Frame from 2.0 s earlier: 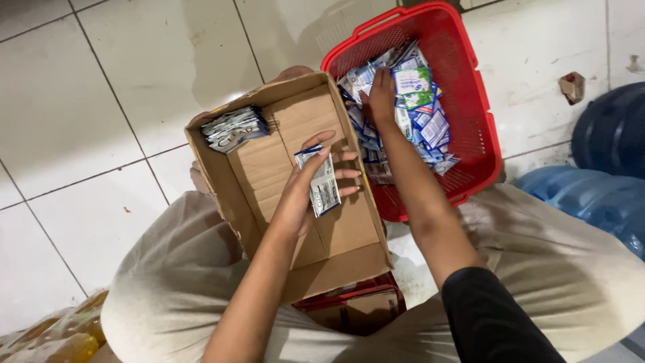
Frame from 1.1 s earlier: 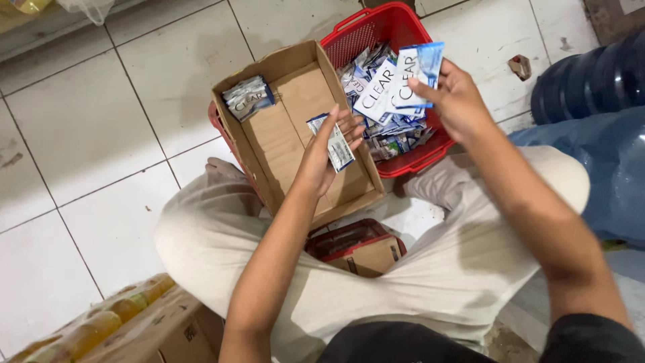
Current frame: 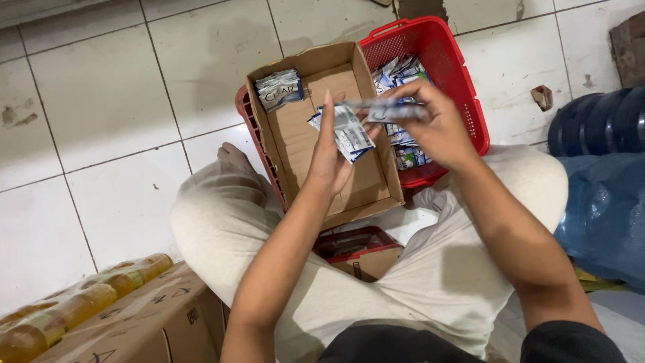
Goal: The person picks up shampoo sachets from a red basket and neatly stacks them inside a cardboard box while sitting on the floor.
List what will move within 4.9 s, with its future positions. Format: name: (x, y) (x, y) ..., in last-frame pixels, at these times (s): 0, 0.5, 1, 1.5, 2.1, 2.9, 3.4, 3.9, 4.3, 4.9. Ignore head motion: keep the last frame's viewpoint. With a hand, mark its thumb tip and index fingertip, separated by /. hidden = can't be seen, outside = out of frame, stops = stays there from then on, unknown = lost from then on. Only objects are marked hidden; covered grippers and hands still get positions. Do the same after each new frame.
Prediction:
stack of blue and white shampoo sachets: (345, 131) (333, 126) (361, 136) (370, 145) (364, 150) (329, 135) (292, 95) (283, 87) stops
few Clear shampoo sachets: (393, 111) (409, 108) hidden hidden hidden hidden hidden hidden hidden hidden
left hand: (327, 100)/(347, 91) (325, 98)/(339, 99) (373, 116)/(382, 112) (382, 135)/(393, 127) (375, 126)/(384, 119) (331, 107)/(338, 119) (285, 123)/(242, 96) (296, 137)/(261, 107) (299, 133)/(263, 108) (295, 133)/(267, 107)
right hand: (387, 114)/(391, 96) (411, 109)/(407, 94) (367, 182)/(386, 80) (371, 182)/(376, 90) (364, 190)/(372, 91) (344, 152)/(339, 127) (300, 103)/(299, 88) (282, 94)/(301, 57) (272, 108)/(273, 69) (275, 104)/(274, 66)

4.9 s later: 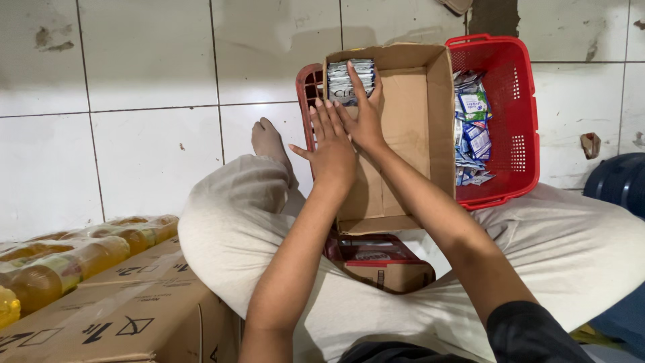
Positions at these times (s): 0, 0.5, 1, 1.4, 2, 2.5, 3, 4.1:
stack of blue and white shampoo sachets: hidden hidden (491, 145) (469, 133) (514, 111) (429, 123) (468, 127) (456, 138)
left hand: (348, 136)/(327, 104) (350, 132)/(340, 95) (453, 169)/(466, 136) (467, 170)/(465, 119) (469, 158)/(464, 108) (427, 113)/(430, 106) (465, 126)/(465, 121) (445, 123)/(452, 124)
right hand: (336, 102)/(350, 63) (356, 117)/(379, 72) (512, 143)/(544, 124) (446, 147)/(469, 126) (491, 122)/(491, 118) (520, 106)/(522, 89) (435, 107)/(452, 93) (469, 164)/(477, 126)

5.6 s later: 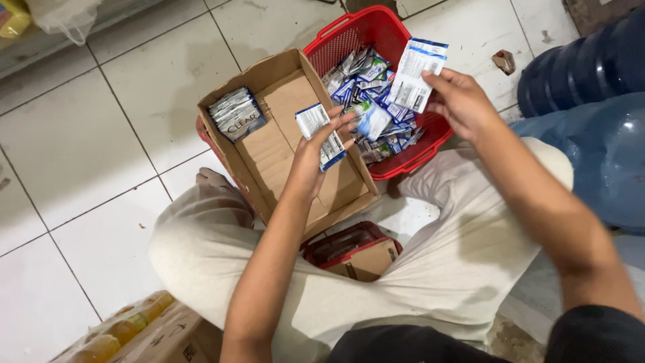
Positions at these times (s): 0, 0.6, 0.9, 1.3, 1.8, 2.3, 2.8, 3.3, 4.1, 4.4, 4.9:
stack of blue and white shampoo sachets: (321, 135) (310, 127) (310, 126) (316, 123) (320, 124) (317, 140) (273, 155) (257, 120) (249, 119) (246, 119) (251, 121)
few Clear shampoo sachets: (417, 75) (338, 121) (341, 115) (346, 93) hidden hidden hidden hidden hidden hidden hidden
left hand: (330, 121)/(339, 108) (294, 104)/(330, 89) (292, 102)/(328, 93) (303, 101)/(333, 92) (326, 108)/(341, 101) (324, 124)/(335, 119) (268, 131)/(289, 128) (268, 149)/(211, 142) (283, 164)/(238, 137) (284, 163)/(238, 136) (267, 163)/(238, 136)
right hand: (426, 74)/(417, 73) (335, 147)/(343, 119) (345, 129)/(345, 91) (349, 99)/(356, 70) (329, 170)/(327, 70) (326, 178)/(302, 97) (298, 180)/(278, 147) (272, 121)/(265, 110) (252, 134)/(242, 95) (251, 132)/(234, 96) (251, 136)/(238, 100)

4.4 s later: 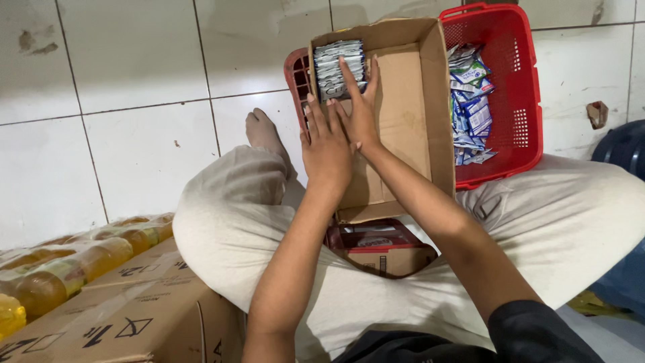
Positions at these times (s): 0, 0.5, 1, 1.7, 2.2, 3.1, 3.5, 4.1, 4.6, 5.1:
left hand: (358, 144)/(327, 98) (340, 137)/(325, 98) (338, 131)/(331, 99) (458, 151)/(465, 109) (454, 138)/(466, 94) (452, 138)/(458, 96) stops
right hand: (336, 99)/(344, 56) (335, 103)/(345, 61) (342, 113)/(359, 62) (514, 112)/(554, 88) (449, 108)/(456, 93) (496, 107)/(506, 101) (432, 135)/(430, 126) (435, 129)/(444, 104) (432, 127)/(447, 93) (425, 122)/(441, 97)

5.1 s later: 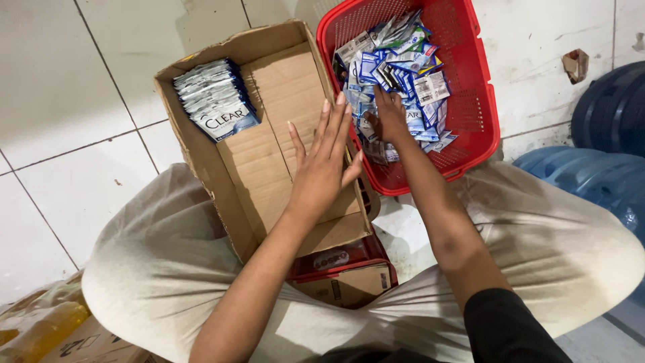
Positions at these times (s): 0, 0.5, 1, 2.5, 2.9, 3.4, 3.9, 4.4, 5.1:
stack of blue and white shampoo sachets: hidden (371, 110) (367, 103) (343, 184) (331, 176) (338, 173) (340, 180) (350, 186) (333, 171)
single Clear shampoo sachet: hidden hidden hidden hidden hidden (392, 127) (428, 113) hidden hidden
left hand: (362, 154)/(346, 107) (361, 154)/(347, 106) (363, 154)/(347, 108) (298, 140)/(370, 143) (326, 135)/(347, 120) (344, 138)/(354, 127) (346, 150)/(352, 136) (336, 146)/(366, 129) (334, 142)/(350, 123)
right hand: (363, 114)/(375, 82) (379, 90)/(383, 87) (370, 113)/(384, 100) (368, 217)/(366, 194) (443, 122)/(444, 106) (398, 148)/(401, 124) (436, 124)/(439, 105) (367, 210)/(365, 191) (403, 140)/(410, 123)

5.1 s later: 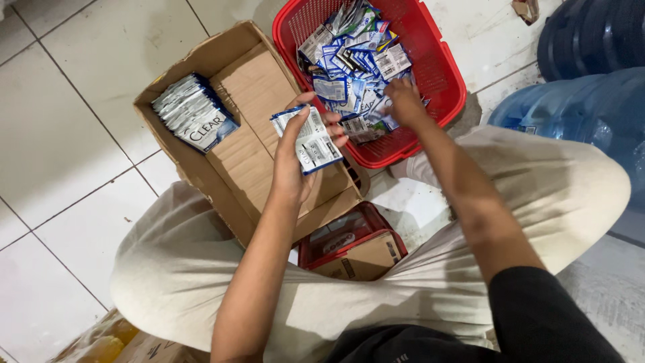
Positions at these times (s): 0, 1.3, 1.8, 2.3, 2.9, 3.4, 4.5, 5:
stack of blue and white shampoo sachets: (308, 138) (303, 145) (300, 138) (311, 146) (322, 149) (303, 138) (314, 146) (318, 132)
few Clear shampoo sachets: hidden (333, 105) (346, 105) (323, 126) hidden hidden hidden hidden
left hand: (301, 111)/(313, 93) (273, 116)/(296, 96) (257, 117)/(308, 98) (282, 119)/(298, 92) (325, 129)/(326, 105) (299, 109)/(307, 100) (285, 117)/(312, 102) (303, 101)/(316, 89)
right hand: (383, 111)/(384, 94) (346, 88)/(347, 73) (349, 89)/(350, 72) (314, 131)/(317, 91) (344, 190)/(344, 71) (350, 102)/(354, 82) (378, 85)/(370, 73) (371, 111)/(362, 97)

